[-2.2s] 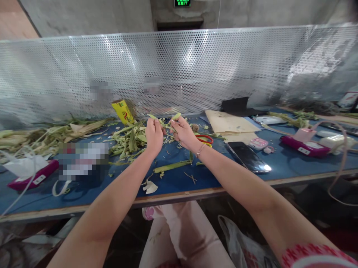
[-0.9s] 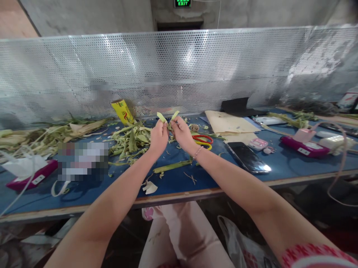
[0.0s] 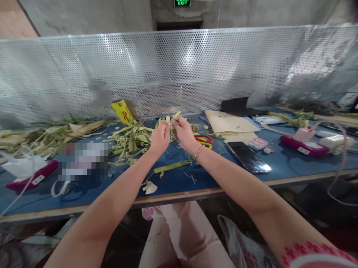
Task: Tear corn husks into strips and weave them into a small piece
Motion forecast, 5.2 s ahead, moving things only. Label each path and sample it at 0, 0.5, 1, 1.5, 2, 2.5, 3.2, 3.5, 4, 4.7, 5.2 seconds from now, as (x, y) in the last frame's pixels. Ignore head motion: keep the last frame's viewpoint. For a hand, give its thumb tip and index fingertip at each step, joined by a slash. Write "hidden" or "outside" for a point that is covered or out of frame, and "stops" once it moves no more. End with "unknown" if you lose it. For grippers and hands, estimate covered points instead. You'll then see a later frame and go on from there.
left hand: (171, 124)/(169, 131) (171, 125)/(168, 132) (165, 120)/(166, 127) (156, 120)/(160, 120) (171, 133)/(173, 127) (163, 127)/(167, 130) (168, 131)/(164, 130) (168, 134)/(171, 129) (175, 128)/(172, 133) (165, 124)/(164, 128) (169, 129)/(170, 130)
right hand: (171, 120)/(175, 124) (170, 120)/(174, 124) (172, 118)/(174, 123) (175, 122)/(180, 123) (172, 126)/(173, 126) (174, 128)/(168, 122) (175, 121)/(175, 125) (170, 125)/(171, 126) (174, 123)/(176, 116) (169, 134)/(167, 130) (172, 124)/(177, 129)

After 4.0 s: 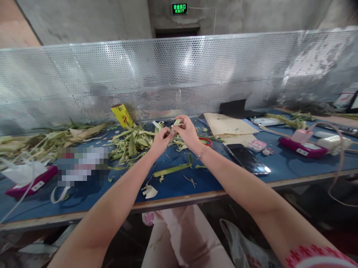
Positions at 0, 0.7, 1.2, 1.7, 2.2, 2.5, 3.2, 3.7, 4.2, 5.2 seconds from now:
pale green woven corn husk strips: (172, 130) (167, 132) (169, 128) (170, 128) (165, 126) (165, 126) (168, 127) (168, 127) (170, 127) (169, 130)
left hand: (175, 132)/(171, 137) (165, 128)/(164, 132) (169, 132)/(170, 134) (173, 134)/(167, 138) (166, 130)/(165, 134) (166, 129)/(164, 133) (173, 134)/(172, 132) (167, 129)/(167, 134) (169, 129)/(168, 134) (173, 129)/(171, 136)
right hand: (173, 126)/(175, 120) (169, 138)/(167, 134) (172, 128)/(176, 132) (170, 129)/(174, 132) (169, 132)/(172, 130) (170, 127)/(170, 127) (169, 131)/(166, 130) (168, 129)/(170, 127) (170, 127)/(168, 120) (170, 128)/(172, 131)

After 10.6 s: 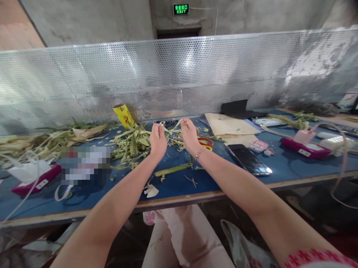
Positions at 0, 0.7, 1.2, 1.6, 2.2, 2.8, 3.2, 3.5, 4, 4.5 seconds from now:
left hand: (162, 125)/(162, 131) (162, 123)/(161, 132) (164, 129)/(164, 134) (159, 125)/(158, 131) (160, 125)/(158, 132) (170, 132)/(169, 137) (166, 130)/(167, 134) unknown

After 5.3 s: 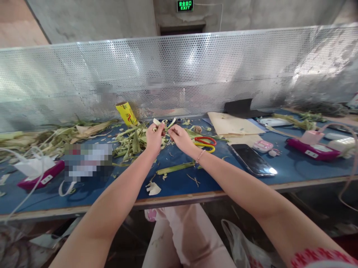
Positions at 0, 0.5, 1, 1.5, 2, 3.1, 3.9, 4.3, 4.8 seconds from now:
pale green woven corn husk strips: (166, 128) (167, 129) (169, 128) (168, 128) (166, 129) (167, 129) (173, 126) (173, 130) (172, 133)
left hand: (164, 123)/(162, 129) (165, 123)/(164, 128) (169, 125)/(164, 124) (169, 124)/(168, 126) (168, 124)/(166, 127) (166, 124)/(165, 128) (171, 128)/(171, 127) (169, 133)/(172, 131) (171, 135)/(173, 134)
right hand: (169, 131)/(171, 135) (169, 134)/(168, 137) (170, 133)/(173, 135) (171, 132)/(172, 135) (169, 131)/(170, 134) (169, 132)/(173, 136) (179, 125)/(179, 127) (177, 132)/(176, 132) (177, 134)/(174, 137)

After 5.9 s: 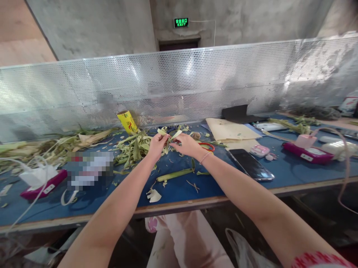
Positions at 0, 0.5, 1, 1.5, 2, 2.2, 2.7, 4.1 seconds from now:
left hand: (169, 134)/(169, 137) (168, 133)/(167, 136) (167, 131)/(164, 136) (162, 131)/(161, 135) (165, 131)/(166, 132) (170, 139)/(168, 134) (171, 135)/(171, 137) (174, 140)/(172, 136)
right hand: (171, 144)/(173, 144) (172, 142)/(171, 144) (170, 141)/(170, 144) (168, 141)/(168, 144) (173, 137)/(174, 140) (175, 133)/(177, 136) (174, 137)/(175, 139) (178, 135)/(174, 134)

